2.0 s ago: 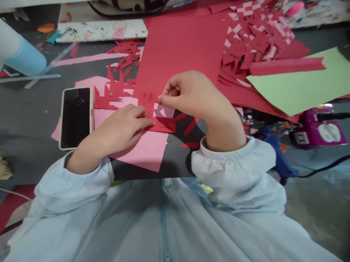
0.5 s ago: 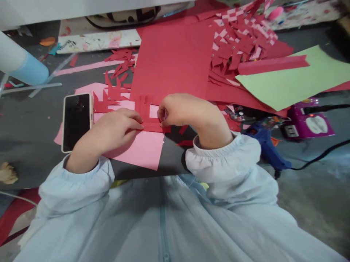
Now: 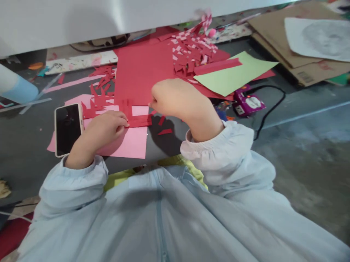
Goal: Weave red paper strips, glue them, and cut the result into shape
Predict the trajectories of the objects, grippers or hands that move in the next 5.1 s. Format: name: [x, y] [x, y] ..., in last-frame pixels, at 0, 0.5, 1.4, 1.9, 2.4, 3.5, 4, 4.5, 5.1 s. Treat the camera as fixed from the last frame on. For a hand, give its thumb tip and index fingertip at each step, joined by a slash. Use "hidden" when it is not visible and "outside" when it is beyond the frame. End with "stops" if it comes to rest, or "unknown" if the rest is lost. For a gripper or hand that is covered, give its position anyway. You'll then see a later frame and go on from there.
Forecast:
blue hot glue gun: [222, 115] [224, 119] [231, 121] [225, 122] [178, 119] [156, 121] [156, 121] [166, 116] [162, 118]
left hand: [123, 126]/[125, 131] [126, 128]/[124, 133] [134, 130]/[127, 126] [135, 122]/[127, 127] [129, 122]/[123, 127] [127, 123]/[128, 126] [127, 123]/[127, 128] [126, 122]/[127, 127] [136, 123]/[126, 129]
right hand: [157, 103]/[153, 106] [222, 122]/[227, 116] [229, 129]/[225, 117] [210, 128]/[219, 137] [175, 121]/[179, 133] [158, 126]/[168, 140] [157, 126]/[169, 141] [168, 121]/[179, 136] [167, 130]/[165, 120]

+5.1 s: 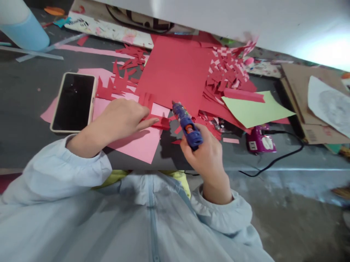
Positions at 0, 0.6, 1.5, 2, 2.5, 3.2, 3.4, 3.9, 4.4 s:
blue hot glue gun: [188, 126] [172, 121] [166, 121] [165, 121] [164, 122] [173, 119] [189, 120] [208, 136] [177, 134]
left hand: [155, 120]/[138, 122] [160, 130]/[138, 124] [157, 130]/[137, 123] [155, 129]/[137, 124] [155, 129]/[137, 125] [150, 129]/[137, 126] [148, 127]/[139, 123] [146, 118]/[141, 122] [144, 117]/[138, 123]
right hand: [183, 138]/[185, 128] [179, 134]/[174, 121] [172, 132]/[169, 121] [174, 134]/[168, 120] [173, 136]/[166, 119] [176, 133]/[174, 119] [183, 131]/[184, 123] [190, 147]/[192, 153] [167, 146]/[178, 160]

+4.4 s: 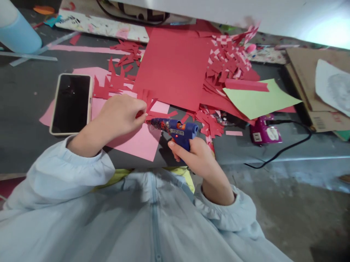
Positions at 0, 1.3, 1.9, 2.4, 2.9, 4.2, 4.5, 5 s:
blue hot glue gun: [178, 130] [177, 127] [176, 128] [178, 127] [178, 129] [182, 121] [171, 120] [167, 120]
left hand: [143, 115]/[137, 122] [144, 114]/[136, 121] [143, 114]/[137, 121] [144, 114]/[138, 121] [143, 114]/[137, 122] [158, 121]/[138, 121] [159, 128]/[138, 120] [156, 129]/[136, 119]
right hand: [168, 143]/[180, 157] [168, 142]/[182, 156] [168, 141]/[184, 155] [168, 141]/[183, 154] [167, 142]/[184, 156] [185, 137]/[184, 124] [178, 134]/[175, 121] [175, 130]/[170, 119]

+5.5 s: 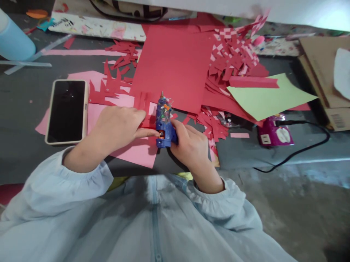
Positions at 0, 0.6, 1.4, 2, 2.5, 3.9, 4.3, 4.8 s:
blue hot glue gun: [165, 124] [164, 124] [164, 123] [210, 131] [186, 138] [179, 135] stops
left hand: [155, 133]/[133, 124] [152, 132]/[133, 124] [152, 132]/[134, 123] [149, 127]/[139, 122] [143, 116]/[137, 122] stops
right hand: [175, 134]/[168, 123] [176, 136]/[168, 119] [177, 136]/[170, 119] [191, 141]/[192, 140] [177, 151]/[186, 161] [170, 148]/[185, 163] [167, 146]/[184, 161] [167, 147]/[185, 159]

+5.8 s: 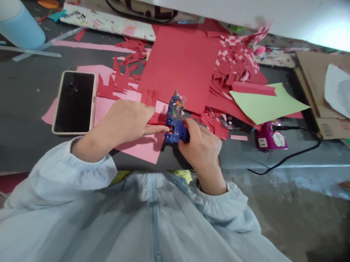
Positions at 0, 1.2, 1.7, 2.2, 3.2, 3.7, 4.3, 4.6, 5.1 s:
blue hot glue gun: [176, 121] [169, 121] [170, 121] [195, 117] [183, 135] [182, 134] [181, 133] stops
left hand: [164, 129]/[142, 120] [160, 128]/[141, 120] [159, 126]/[142, 119] [156, 128]/[142, 120] [151, 111]/[143, 121] stops
right hand: [183, 134]/[181, 122] [178, 134]/[173, 117] [179, 133]/[174, 117] [188, 131]/[190, 119] [171, 146]/[183, 156] stops

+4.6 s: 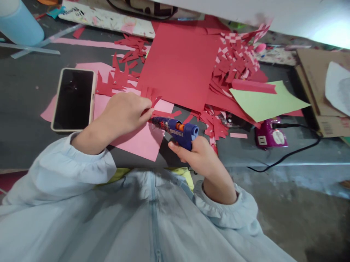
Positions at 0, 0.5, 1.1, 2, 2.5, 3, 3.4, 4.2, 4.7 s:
blue hot glue gun: [178, 131] [178, 132] [179, 132] [218, 113] [211, 110] [204, 111] [202, 112] [195, 109] [194, 108]
left hand: [149, 109]/[142, 118] [149, 109]/[140, 118] [149, 110]/[141, 118] [147, 113]/[144, 116] [149, 115]/[143, 118] [144, 123]/[144, 127] [143, 125]/[142, 127] [145, 127]/[158, 120] [153, 128]/[153, 120]
right hand: [169, 144]/[181, 152] [169, 144]/[182, 152] [170, 145]/[184, 152] [194, 126]/[200, 136] [189, 120]/[193, 129] [186, 119]/[189, 131] [185, 121]/[187, 130] [180, 120]/[185, 129] [181, 119]/[186, 126]

